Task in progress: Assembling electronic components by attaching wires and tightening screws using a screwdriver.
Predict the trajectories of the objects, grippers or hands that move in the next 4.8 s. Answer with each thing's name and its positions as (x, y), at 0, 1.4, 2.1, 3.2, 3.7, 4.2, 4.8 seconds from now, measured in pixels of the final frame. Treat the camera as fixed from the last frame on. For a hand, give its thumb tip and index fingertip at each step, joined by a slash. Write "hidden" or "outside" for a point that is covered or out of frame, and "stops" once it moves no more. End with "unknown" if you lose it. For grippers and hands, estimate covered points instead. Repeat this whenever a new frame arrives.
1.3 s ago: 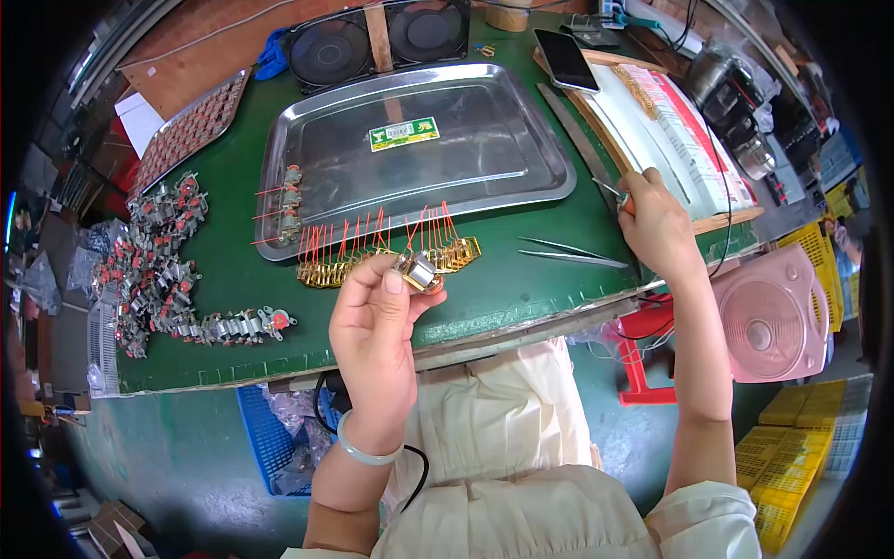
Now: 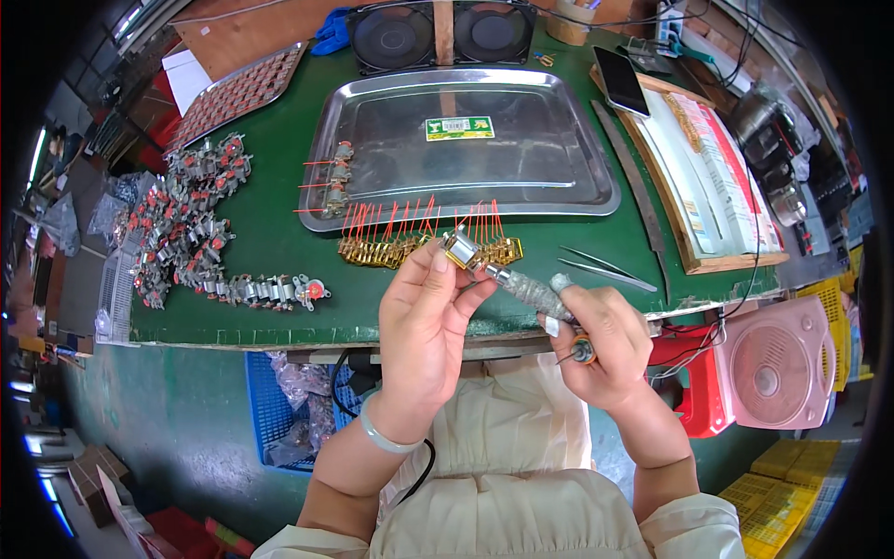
small metal meter movement: (460, 250) (477, 262) (485, 269) (378, 261) (351, 115) (353, 134) (345, 135)
orange-handled screwdriver: (583, 351) (618, 275) (581, 347) (452, 291) (367, 107) (368, 125) (346, 290)
metal tweezers: (610, 271) (610, 271) (526, 300) hidden (502, 308) stops
gray tape-wrapped tool: (528, 291) hidden (631, 259) stops
left hand: (437, 254)/(455, 242) (448, 268)/(457, 255) (469, 288)/(465, 268) (386, 293)/(343, 263) (302, 285)/(265, 242) (326, 317)/(316, 273) (319, 306)/(309, 274)
right hand: (559, 317)/(567, 286) (619, 276)/(618, 258) (550, 321)/(543, 297) (430, 284)/(419, 253) (366, 118)/(362, 106) (374, 126)/(360, 121) (343, 297)/(344, 274)

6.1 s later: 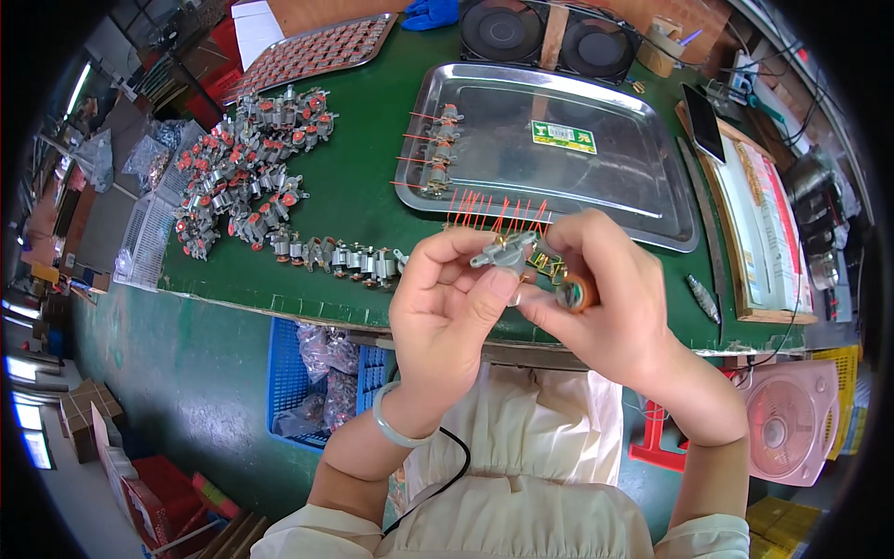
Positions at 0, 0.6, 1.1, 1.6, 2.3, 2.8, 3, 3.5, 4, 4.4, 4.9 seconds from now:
small metal meter movement: (508, 254) (493, 263) (518, 276) (551, 274) (516, 255) (575, 286) (573, 285) (574, 288) (533, 264) (515, 248) (515, 255)
orange-handled screwdriver: (576, 292) (611, 283) (639, 279) (607, 302) (637, 293) (649, 270) (640, 269) (639, 275) (598, 341) (581, 324) (589, 328)
brass frame with red needle: hidden hidden hidden hidden (611, 267) (587, 278) (572, 269) (575, 279) (525, 253) (506, 238) (505, 244)
left hand: (504, 282)/(491, 240) (497, 290)/(475, 248) (503, 292)/(498, 249) (523, 284)/(531, 258) (498, 253)/(499, 232) (560, 284)/(559, 265) (560, 280)/(558, 263) (556, 279)/(553, 261) (519, 270)/(510, 230) (494, 257)/(496, 215) (498, 271)/(489, 225)
right hand: (529, 287)/(552, 246) (553, 303)/(566, 240) (581, 281)/(583, 262) (571, 294)/(582, 278) (627, 287)/(625, 238) (621, 290)/(606, 231) (604, 294)/(590, 235) (592, 291)/(593, 240) (602, 352)/(605, 315) (579, 348)/(590, 305) (607, 327)/(576, 313)

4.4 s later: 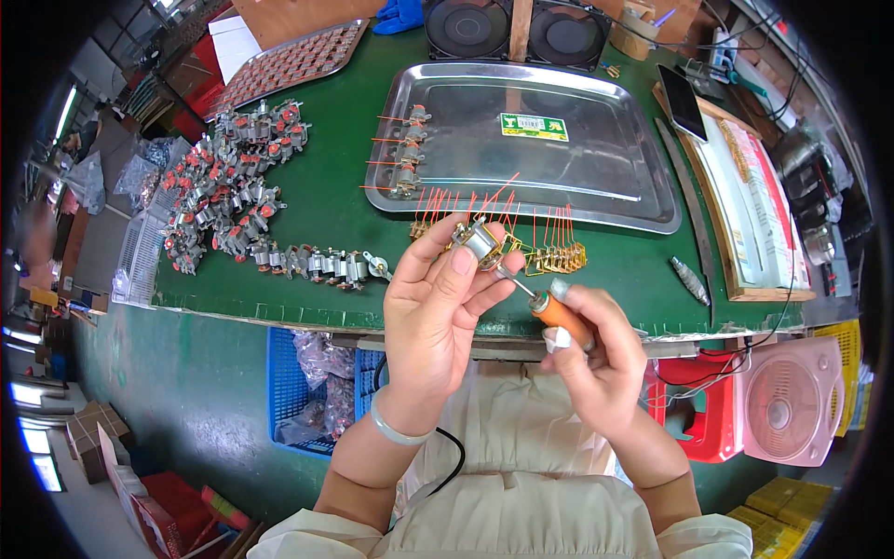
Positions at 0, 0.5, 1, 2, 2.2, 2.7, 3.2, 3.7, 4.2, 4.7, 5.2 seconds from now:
small metal meter movement: (478, 242) (476, 249) (460, 257) (483, 271) (508, 295) stops
orange-handled screwdriver: (556, 314) (562, 319) (547, 320) (640, 288) (591, 240) (565, 230) (568, 225) (561, 231) (566, 232) (560, 230) (558, 228)
brass frame with red needle: (469, 232) (466, 238) (450, 247) (483, 264) (508, 292) stops
left hand: (457, 252)/(460, 210) (460, 266)/(450, 221) (445, 273)/(433, 228) (469, 286)/(461, 240) (503, 314)/(503, 270) (503, 315)/(507, 281) (507, 312)/(510, 277) stops
right hand: (556, 339)/(563, 294) (581, 316)/(549, 304) (565, 315)/(542, 322) (634, 290)/(645, 247) (593, 258)/(606, 171) (567, 245)/(574, 161) (569, 228)/(575, 159) (565, 233)/(567, 168) (567, 223)/(571, 154) (567, 230)/(554, 169) (578, 229)/(563, 150)

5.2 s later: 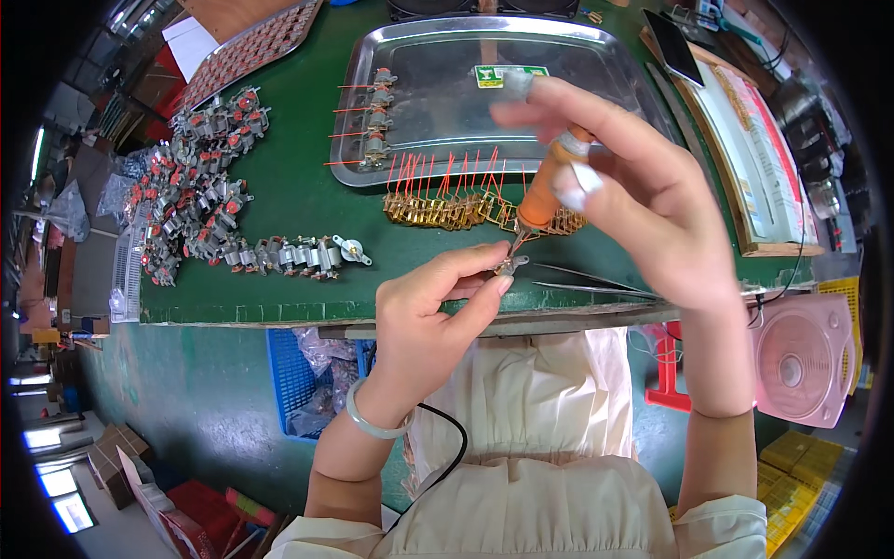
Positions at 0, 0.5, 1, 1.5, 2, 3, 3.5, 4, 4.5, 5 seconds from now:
small metal meter movement: (507, 266) (503, 265) (516, 271) (517, 272) (514, 247) (498, 235) (478, 222) (499, 232) (482, 232) (498, 243)
orange-handled screwdriver: (549, 186) (598, 226) (610, 262) (625, 265) (569, 311) (578, 273) (601, 287) (606, 315) (612, 300) (617, 288)
metal tweezers: (592, 282) (592, 282) (592, 282) (592, 282) (592, 282) (592, 282) (592, 282) (546, 266) (539, 270) (537, 285)
brass frame with red needle: (507, 264) (502, 262) (511, 255) (512, 256) (504, 242) (488, 230) (471, 231) (498, 246) (486, 251) (494, 261)
left hand: (502, 285)/(501, 248) (498, 284)/(497, 246) (477, 253)/(505, 227) (477, 250)/(506, 227) (490, 256)/(481, 233) (467, 247)/(459, 227) (446, 239)/(452, 225) (479, 251)/(475, 235) (494, 273)/(468, 249) (489, 277)/(472, 245)
right hand: (573, 186)/(545, 92) (573, 180)/(617, 201) (562, 247)/(545, 231) (578, 243)/(567, 221) (516, 281)/(531, 244) (513, 270)/(525, 249) (599, 292)/(598, 258) (576, 293)/(566, 256) (569, 306)/(555, 269) (558, 315)/(552, 277)

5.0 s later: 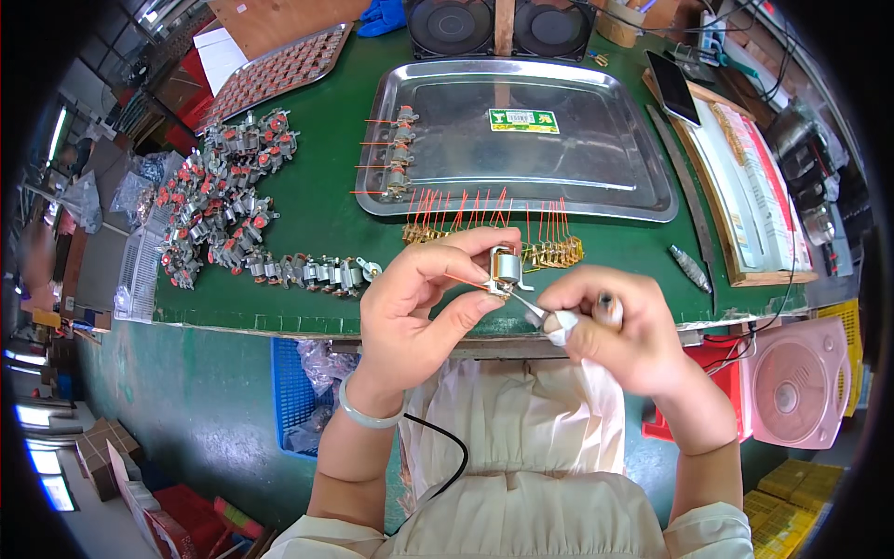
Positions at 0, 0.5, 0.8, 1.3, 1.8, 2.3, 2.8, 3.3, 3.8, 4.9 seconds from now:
small metal meter movement: (504, 270) (459, 254) (427, 241) (411, 94) (407, 97) stops
small metal meter movement: (369, 273) (369, 273) (369, 273) (369, 273) (369, 273) (364, 265) (366, 265) (359, 270) (381, 268) (439, 247)
orange-handled screwdriver: (606, 312) (531, 315) (493, 268) (421, 87) (417, 83) (388, 244) (398, 251) (376, 262) (424, 245) (487, 245)
metal tweezers: (536, 309) (514, 297) (529, 301) (553, 309) stops
brass frame with red needle: (500, 285) (459, 268) (426, 257) (407, 100) stops
left hand: (495, 299)/(482, 271) (457, 284)/(430, 253) (430, 277)/(378, 227) (372, 306)/(366, 248) (379, 291)/(373, 258) (384, 287)/(358, 239) (386, 283)/(362, 228) (380, 284)/(365, 222) (402, 290)/(385, 245) (431, 265)/(424, 236)
right hand: (554, 336)/(549, 301) (538, 315)/(528, 281) (478, 258)/(464, 220) (427, 88)/(421, 83) (414, 103)/(413, 90) (396, 256)/(397, 241) (398, 266)/(400, 245) (392, 271)/(390, 251) (416, 266)/(402, 242) (477, 260)/(472, 232)

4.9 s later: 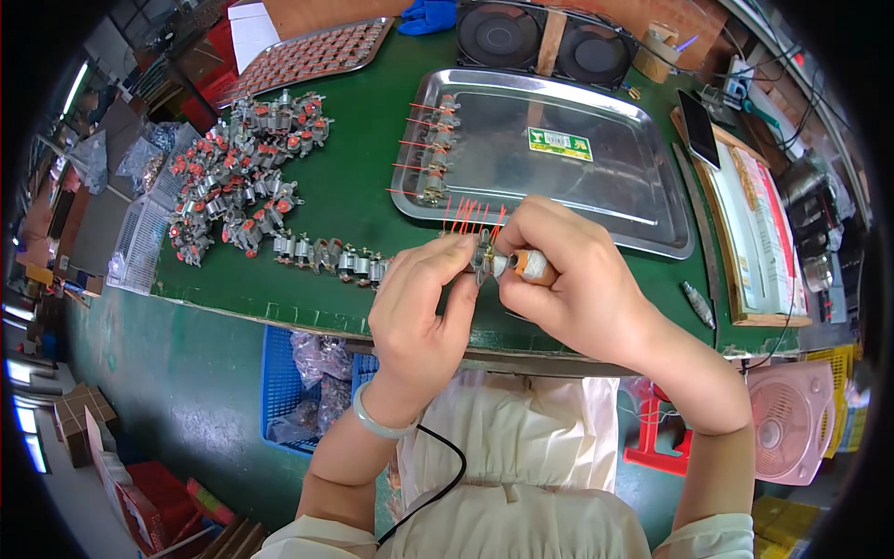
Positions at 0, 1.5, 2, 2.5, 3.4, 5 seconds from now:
small metal meter movement: (485, 260) (549, 288) (543, 284) (543, 281) (491, 250) (463, 253)
orange-handled screwdriver: (531, 264) (649, 288) (614, 266) (613, 268) (576, 326) (540, 313)
brass frame with red needle: hidden (602, 265) (543, 264) (543, 268) (483, 239) (450, 244)
left hand: (467, 275)/(468, 246) (534, 290)/(533, 267) (530, 283)/(527, 264) (527, 277)/(523, 258) (467, 256)/(475, 215) (447, 272)/(432, 222)
right hand: (518, 277)/(520, 249) (628, 288)/(629, 220) (571, 283)/(561, 234) (571, 280)/(567, 238) (568, 344)/(581, 305) (567, 306)/(539, 310)

